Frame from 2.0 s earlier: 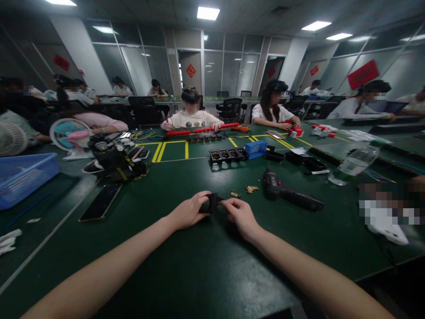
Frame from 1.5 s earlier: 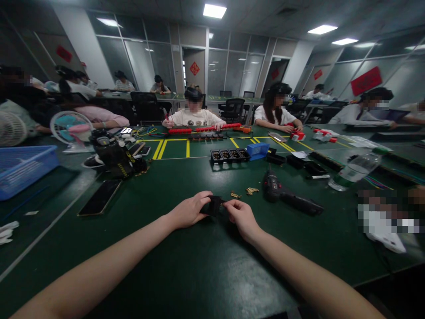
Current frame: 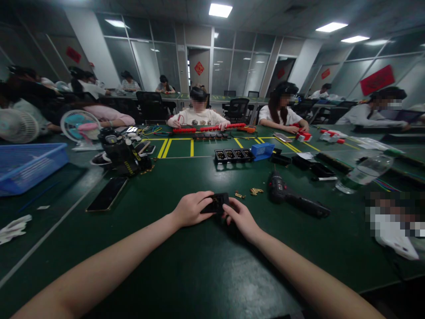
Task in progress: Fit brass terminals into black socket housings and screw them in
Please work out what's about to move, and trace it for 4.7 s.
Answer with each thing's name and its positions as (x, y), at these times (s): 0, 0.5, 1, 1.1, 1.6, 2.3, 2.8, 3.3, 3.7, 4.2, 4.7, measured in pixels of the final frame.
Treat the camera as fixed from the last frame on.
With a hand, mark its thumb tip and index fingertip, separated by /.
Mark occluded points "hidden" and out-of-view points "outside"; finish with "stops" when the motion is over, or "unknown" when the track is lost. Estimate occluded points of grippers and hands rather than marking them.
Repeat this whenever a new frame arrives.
black socket housing: (218, 204) (221, 208) (220, 209) (220, 210) (220, 214) (222, 223) (222, 222) (222, 223) (221, 221) stops
brass terminal: hidden (215, 207) (215, 209) (215, 210) (215, 212) (217, 218) stops
left hand: (213, 212)/(213, 201) (211, 222)/(216, 211) (213, 224)/(215, 216) (212, 223)/(214, 216) (212, 226)/(212, 222) (212, 236)/(210, 228) (213, 236)/(209, 229) (213, 236)/(209, 229) (212, 235)/(209, 229) stops
right hand: (222, 206)/(221, 201) (228, 206)/(225, 204) (226, 206)/(226, 209) (226, 206)/(225, 210) (239, 198)/(240, 202) (244, 198)/(243, 197) (244, 196)/(240, 195) (243, 200)/(241, 199) (242, 200)/(240, 200) (248, 197)/(245, 194) (247, 198)/(244, 198)

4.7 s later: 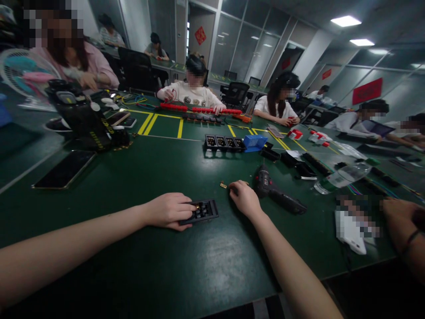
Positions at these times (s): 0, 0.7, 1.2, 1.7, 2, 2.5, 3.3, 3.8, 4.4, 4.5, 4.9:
black socket housing: (202, 211) (201, 212) (199, 213) (194, 216) (194, 217) (193, 215) (195, 215) stops
right hand: (232, 190)/(229, 189) (230, 188)/(229, 189) (214, 203)/(213, 202) (199, 210)/(204, 211) (199, 211)/(203, 212) (197, 210)/(203, 212) (198, 218)/(200, 213) (170, 288)/(165, 257) outside/(156, 298) outside/(159, 296) outside/(158, 289)

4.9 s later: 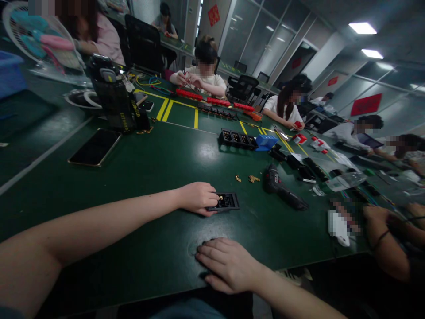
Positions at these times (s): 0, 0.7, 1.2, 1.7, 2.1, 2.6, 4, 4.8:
black socket housing: (224, 202) (220, 201) (219, 202) (219, 202) (219, 201) (218, 201) (222, 189) (222, 188)
black cordless drill: (279, 187) (279, 187) (279, 187) (279, 187) (279, 187) (279, 187) (275, 184) (303, 233)
brass terminal: (220, 198) hidden hidden hidden hidden hidden (217, 185) hidden
left hand: (216, 211)/(211, 206) (215, 212)/(210, 206) (215, 211)/(209, 206) (215, 211)/(210, 206) (214, 212)/(210, 206) (215, 211)/(210, 206) (214, 199)/(212, 194) (214, 199)/(212, 194)
right hand: (205, 281)/(195, 257) (226, 208)/(222, 198) (224, 209)/(221, 198) (225, 210)/(221, 198) (225, 209)/(221, 198) (223, 208)/(220, 198) (273, 192)/(276, 186) (304, 231)/(280, 236)

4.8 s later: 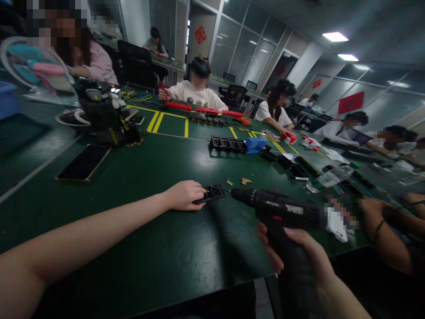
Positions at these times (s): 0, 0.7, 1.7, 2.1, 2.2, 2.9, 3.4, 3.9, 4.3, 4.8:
black cordless drill: (282, 228) (268, 225) (270, 226) (270, 227) (269, 226) (273, 228) (307, 217) (276, 197) (272, 187) (276, 190)
right hand: (283, 225)/(263, 234) (260, 224)/(250, 235) (260, 227)/(251, 236) (260, 227)/(251, 236) (259, 227)/(251, 237) (262, 229)/(253, 236) (287, 217)/(274, 210) (273, 199)/(271, 195) (274, 193)/(273, 186) (234, 182)/(235, 172)

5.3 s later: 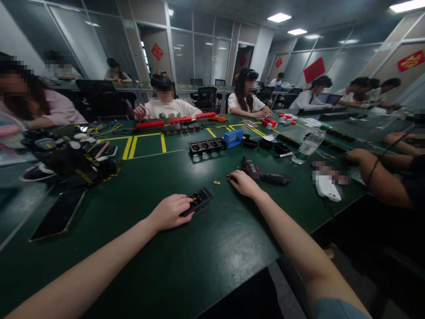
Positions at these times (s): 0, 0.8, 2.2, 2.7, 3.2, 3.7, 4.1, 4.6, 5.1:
right hand: (230, 181)/(229, 178) (235, 178)/(233, 177) (232, 180)/(232, 176) (228, 184)/(230, 186) (220, 185)/(227, 185) (222, 185)/(228, 188) (221, 186)/(228, 187) (229, 181)/(229, 179) (233, 180)/(234, 180)

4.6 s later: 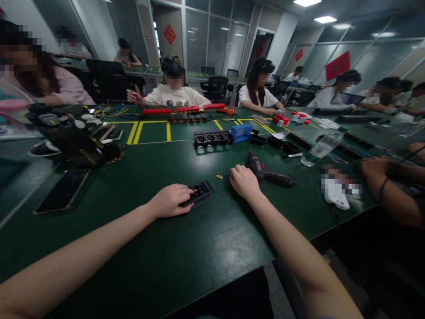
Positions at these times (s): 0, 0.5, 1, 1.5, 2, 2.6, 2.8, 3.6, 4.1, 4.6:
brass terminal: (235, 174) (234, 174) (235, 174) (229, 169) (231, 170) (219, 174) (222, 173) (221, 171) (222, 171) (221, 177)
right hand: (232, 176)/(232, 174) (236, 176)/(237, 176) (239, 175)/(239, 176) (233, 170)/(232, 170) (234, 172)/(232, 172) (223, 175)/(223, 176) (225, 175)/(225, 176) (228, 175)/(225, 172) (228, 175)/(224, 173) (224, 178)/(225, 179)

